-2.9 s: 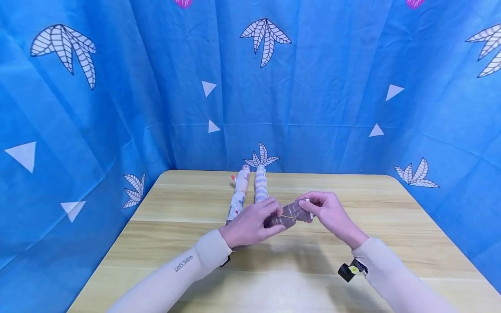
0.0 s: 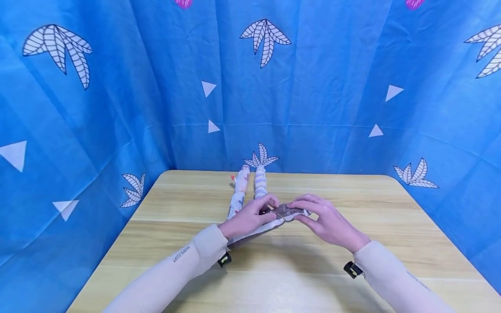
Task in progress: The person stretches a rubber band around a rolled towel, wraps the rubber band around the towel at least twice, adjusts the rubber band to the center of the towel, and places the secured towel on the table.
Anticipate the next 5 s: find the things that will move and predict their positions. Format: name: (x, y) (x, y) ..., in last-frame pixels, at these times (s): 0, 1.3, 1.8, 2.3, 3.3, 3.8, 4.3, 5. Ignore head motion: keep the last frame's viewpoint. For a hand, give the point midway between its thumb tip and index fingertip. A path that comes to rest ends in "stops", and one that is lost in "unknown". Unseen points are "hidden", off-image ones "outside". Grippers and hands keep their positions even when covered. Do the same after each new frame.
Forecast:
thin yellow rubber band: (283, 212) (279, 217) (275, 217) (280, 217) (277, 216) (276, 218) (280, 217) (281, 216)
left hand: (276, 214) (268, 222) (273, 222) (278, 223) (271, 223) (271, 222) (277, 221) (273, 225)
right hand: (290, 215) (297, 203) (293, 209) (297, 211) (301, 202) (296, 213) (297, 210) (300, 206)

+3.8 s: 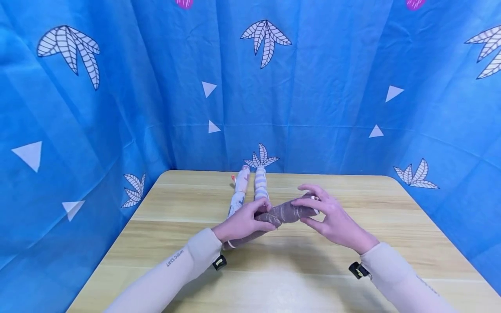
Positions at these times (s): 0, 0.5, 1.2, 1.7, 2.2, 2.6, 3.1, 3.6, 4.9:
thin yellow rubber band: (276, 217) (279, 216) (280, 215) (275, 212) (285, 221) (285, 220) (280, 220) (282, 217) (280, 221)
left hand: (270, 221) (276, 221) (272, 225) (266, 213) (280, 225) (280, 226) (272, 229) (274, 223) (278, 223)

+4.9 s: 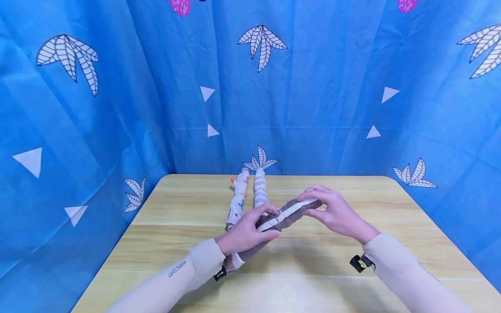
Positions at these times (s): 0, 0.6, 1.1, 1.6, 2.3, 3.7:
thin yellow rubber band: (279, 222) (278, 220) (274, 222) (278, 222) (281, 219) (277, 211)
left hand: (276, 224) (273, 227) (267, 226) (272, 224) (273, 228) (271, 214)
right hand: (297, 208) (297, 207) (300, 206) (301, 209) (300, 206) (289, 193)

